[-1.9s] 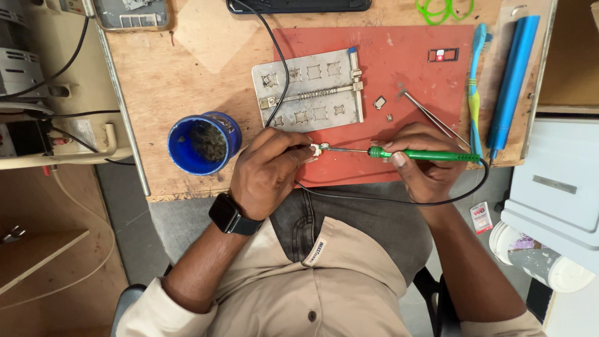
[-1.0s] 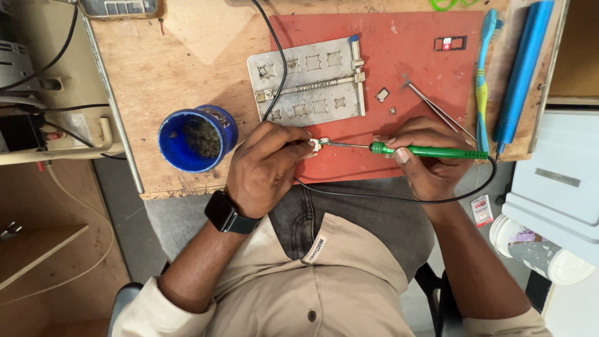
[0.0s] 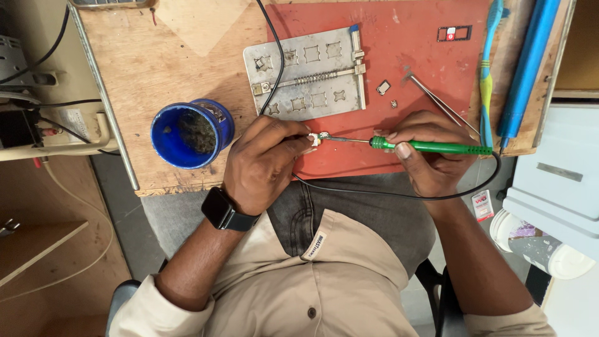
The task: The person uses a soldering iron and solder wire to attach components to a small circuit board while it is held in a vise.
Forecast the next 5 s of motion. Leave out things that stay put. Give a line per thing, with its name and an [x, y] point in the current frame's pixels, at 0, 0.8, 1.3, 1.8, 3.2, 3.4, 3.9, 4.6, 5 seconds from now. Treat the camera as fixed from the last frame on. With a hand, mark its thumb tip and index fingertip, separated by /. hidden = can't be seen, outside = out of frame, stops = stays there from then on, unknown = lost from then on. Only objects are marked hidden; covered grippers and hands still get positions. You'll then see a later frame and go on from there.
green soldering iron: [409, 145] [409, 146] [409, 147] [409, 146] [408, 148] [407, 148] [407, 148] [421, 143] [393, 166]
right hand: [397, 140]/[395, 137] [398, 141]/[395, 137] [397, 140]/[394, 137] [396, 140]/[394, 139] [395, 142]/[393, 140] [395, 141]/[392, 139] [395, 142]/[392, 139] [419, 144]/[409, 132] [372, 164]/[388, 154]

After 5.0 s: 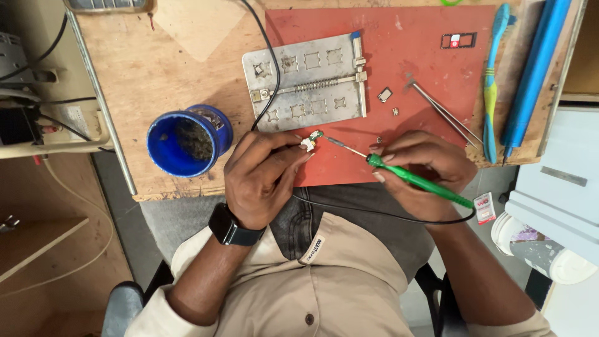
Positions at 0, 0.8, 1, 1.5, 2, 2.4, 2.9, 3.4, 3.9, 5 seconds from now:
green soldering iron: [396, 170] [389, 172] [390, 171] [390, 171] [392, 170] [392, 169] [393, 168] [405, 163] [571, 198] outside
small green circuit board with white tape: [312, 140] [312, 141] [312, 140] [312, 141] [312, 142] [312, 142] [311, 141] [311, 142] [377, 263] outside
left hand: [303, 158]/[306, 148] [304, 157]/[306, 148] [304, 156]/[306, 149] [303, 157]/[306, 149] [301, 157]/[305, 150] [302, 157]/[304, 149] [302, 158]/[304, 149] [300, 158]/[304, 150] [327, 276]/[336, 269] outside
right hand: [376, 168]/[391, 158] [365, 167]/[374, 160] [366, 166]/[375, 159] [367, 167]/[377, 158] [368, 166]/[378, 156] [370, 166]/[379, 156] [369, 165]/[378, 157] [387, 160]/[394, 150] [401, 264]/[485, 256] [441, 317]/[571, 333]

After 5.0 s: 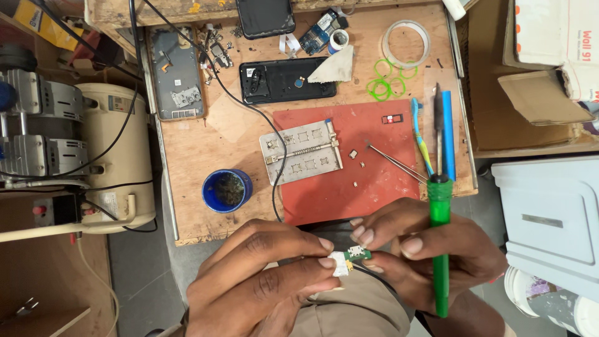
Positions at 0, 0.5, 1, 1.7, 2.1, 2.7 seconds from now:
green soldering iron: [439, 200] [435, 199] [435, 199] [440, 199] [418, 182] [367, 214]
small green circuit board with white tape: [348, 258] [348, 258] [349, 260] [349, 258] [339, 226] [310, 197]
left hand: [327, 287]/[328, 263] [334, 288]/[329, 266] [348, 291]/[333, 270] [343, 287]/[335, 269] [329, 245]/[321, 227] [310, 207]/[304, 201]
right hand: [373, 258]/[408, 237] [371, 259]/[408, 236] [374, 259]/[407, 237] [372, 260]/[411, 237] [388, 237]/[394, 201] [358, 214]/[362, 206]

